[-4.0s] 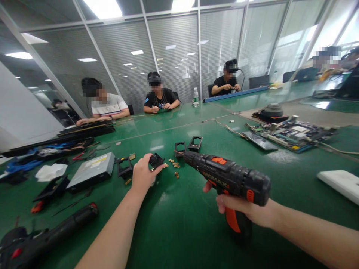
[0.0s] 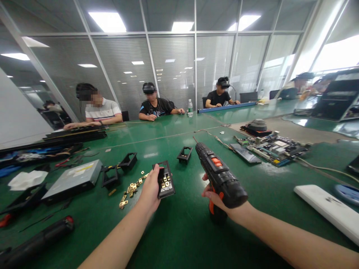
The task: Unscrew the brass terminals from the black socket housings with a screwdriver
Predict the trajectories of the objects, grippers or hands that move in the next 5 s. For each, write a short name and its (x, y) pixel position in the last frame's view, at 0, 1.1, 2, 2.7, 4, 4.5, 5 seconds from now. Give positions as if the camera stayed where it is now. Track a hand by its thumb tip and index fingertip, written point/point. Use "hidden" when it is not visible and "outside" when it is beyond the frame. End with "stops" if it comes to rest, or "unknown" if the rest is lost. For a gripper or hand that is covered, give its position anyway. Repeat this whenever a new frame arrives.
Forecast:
black and orange cordless drill: (220, 179) (222, 180) (217, 170) (213, 178) (208, 179) stops
smartphone: (245, 153) (245, 153) (245, 153) (245, 153) (245, 153) (242, 151) (240, 148)
right hand: (207, 195)/(207, 180) (211, 203)/(207, 173) (211, 179)/(211, 174) (208, 180)/(205, 196) (244, 154)/(251, 151) (246, 155)/(253, 156) unknown

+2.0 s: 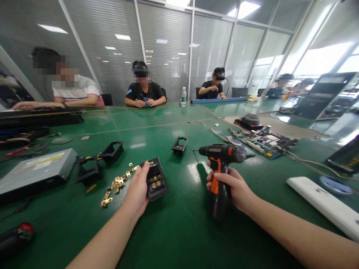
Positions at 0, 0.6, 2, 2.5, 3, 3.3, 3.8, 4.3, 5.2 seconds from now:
black and orange cordless drill: (221, 163) (214, 171) (209, 173) stops
smartphone: (241, 146) (241, 146) (241, 146) (237, 143) (237, 140) (237, 137) (237, 138) (237, 141) (242, 148)
right hand: (214, 173)/(211, 166) (208, 173)/(203, 190) (240, 147)/(246, 144) (240, 148)/(246, 149) unknown

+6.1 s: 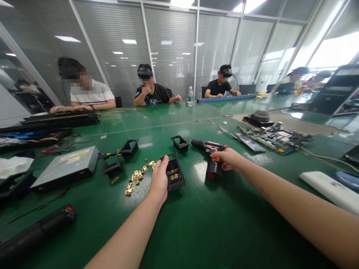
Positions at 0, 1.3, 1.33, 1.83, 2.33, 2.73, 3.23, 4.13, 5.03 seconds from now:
black and orange cordless drill: (214, 152) (239, 118) (239, 116) (271, 96) (234, 106) (204, 124) (197, 140) (197, 143) (198, 143)

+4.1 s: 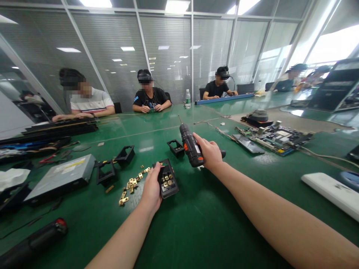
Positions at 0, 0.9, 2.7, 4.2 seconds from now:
black and orange cordless drill: (192, 147) (194, 147) (236, 176) hidden
left hand: (161, 163)/(165, 166) (166, 167)/(164, 168) (148, 164)/(162, 166) (144, 166)/(153, 167)
right hand: (195, 148)/(195, 136) (194, 149)/(196, 138) (224, 177)/(221, 143) unknown

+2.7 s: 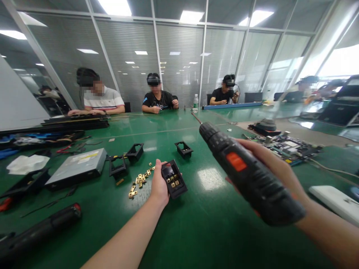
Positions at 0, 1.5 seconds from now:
left hand: (160, 160)/(171, 164) (157, 161)/(164, 164)

